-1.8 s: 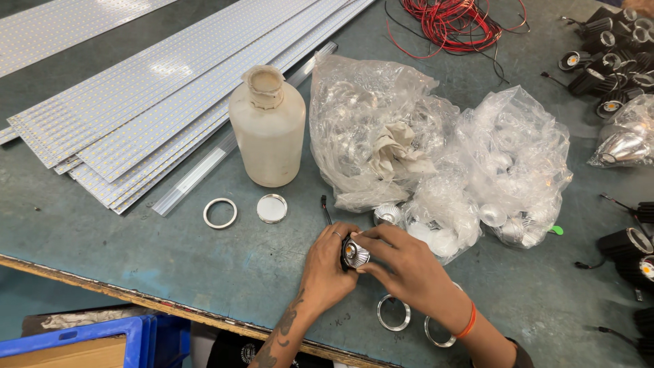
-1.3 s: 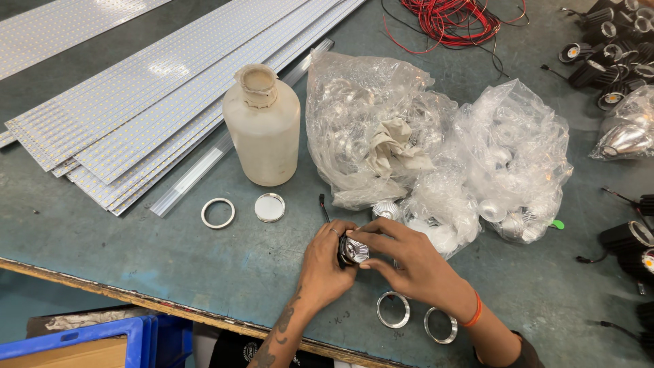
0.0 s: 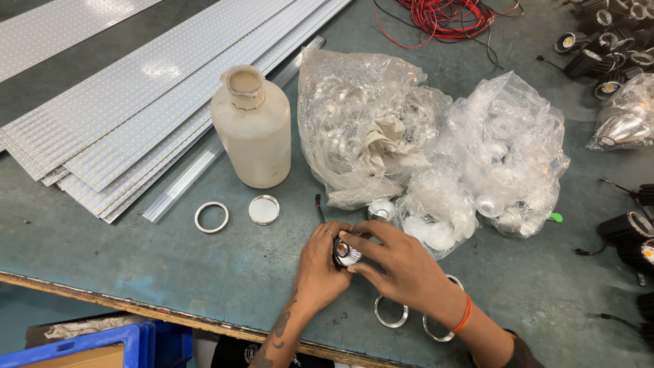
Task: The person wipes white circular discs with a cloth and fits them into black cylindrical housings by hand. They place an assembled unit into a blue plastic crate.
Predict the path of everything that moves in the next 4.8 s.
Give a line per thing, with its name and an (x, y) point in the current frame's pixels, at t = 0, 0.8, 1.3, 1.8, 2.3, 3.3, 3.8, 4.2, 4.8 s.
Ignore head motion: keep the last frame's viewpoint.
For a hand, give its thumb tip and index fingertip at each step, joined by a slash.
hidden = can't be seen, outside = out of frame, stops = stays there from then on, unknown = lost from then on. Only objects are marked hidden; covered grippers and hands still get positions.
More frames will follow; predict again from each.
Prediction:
black cylindrical lamp housing with reflector: (345, 251) (347, 253) (346, 252) (346, 252) (348, 257) (317, 237) (341, 252) stops
left hand: (354, 261)/(349, 231) (354, 260)/(350, 231) (354, 260)/(350, 233) (357, 262)/(347, 228) (357, 263)/(351, 236) (340, 244)/(326, 221) (348, 262)/(346, 235) stops
right hand: (353, 274)/(341, 236) (356, 267)/(345, 237) (355, 269)/(343, 241) (355, 281)/(345, 233) (357, 272)/(346, 244) (393, 235)/(391, 215) (412, 280)/(414, 251) (427, 236)/(427, 229) (422, 233)/(429, 222)

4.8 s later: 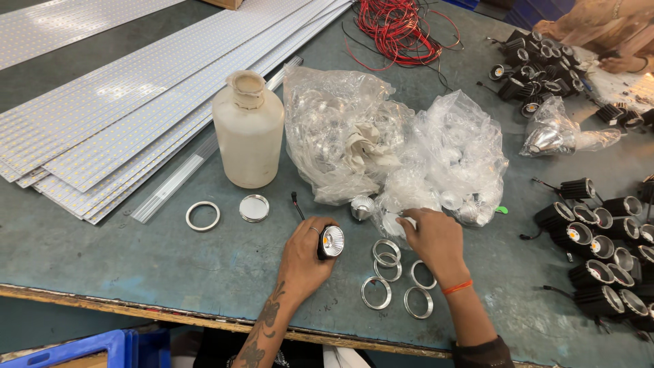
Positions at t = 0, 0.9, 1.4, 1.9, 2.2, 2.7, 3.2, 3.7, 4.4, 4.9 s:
black cylindrical lamp housing with reflector: (329, 242) (327, 243) (329, 243) (329, 243) (328, 243) (328, 242) (334, 242) (337, 231) (344, 242) (340, 244)
white circular disc: hidden (405, 221) (436, 246) (430, 303) (418, 301) (415, 301) (417, 305) (383, 246) (363, 231) (349, 240)
silver metal ring: (418, 302) (418, 302) (418, 302) (418, 302) (418, 302) (414, 302) (417, 306) (383, 246) (360, 233) (348, 241)
left hand: (335, 250)/(332, 226) (333, 251)/(331, 226) (334, 251)/(333, 225) (333, 251)/(333, 225) (333, 250)/(332, 226) (333, 251)/(332, 225) (331, 254)/(329, 218) (348, 248)/(334, 209) (352, 258)/(345, 217) (341, 262)/(336, 223)
right hand: (399, 223)/(404, 214) (409, 219)/(414, 214) (443, 247)/(438, 234) (436, 297)/(435, 284) (426, 296)/(429, 293) (427, 312)/(428, 300) (412, 323)/(428, 292) (382, 266)/(385, 231) (363, 250)/(357, 216) (341, 263)/(344, 221)

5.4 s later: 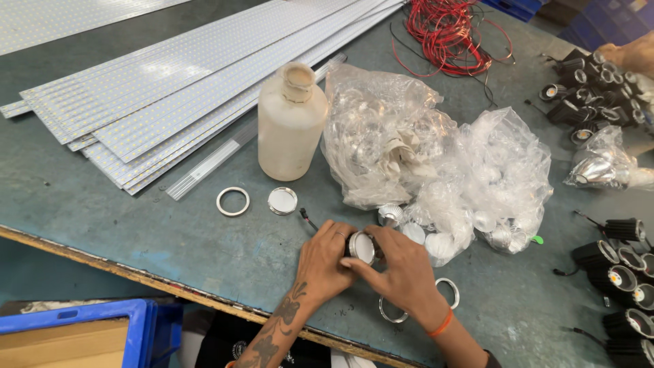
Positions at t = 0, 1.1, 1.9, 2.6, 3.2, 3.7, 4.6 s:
black cylindrical lamp housing with reflector: (356, 248) (357, 266) (350, 249) stops
white circular disc: (363, 247) (361, 269) (354, 247) (357, 252) stops
silver metal ring: (362, 247) (359, 270) (353, 247) (356, 253) stops
left hand: (361, 257)/(356, 231) (360, 284)/(351, 262) (360, 256)/(348, 238) stops
right hand: (346, 262)/(366, 226) (340, 274)/(359, 257) (345, 264)/(352, 230) (345, 277)/(358, 227) (352, 276)/(344, 232) (345, 269)/(358, 232) (355, 268)/(351, 231)

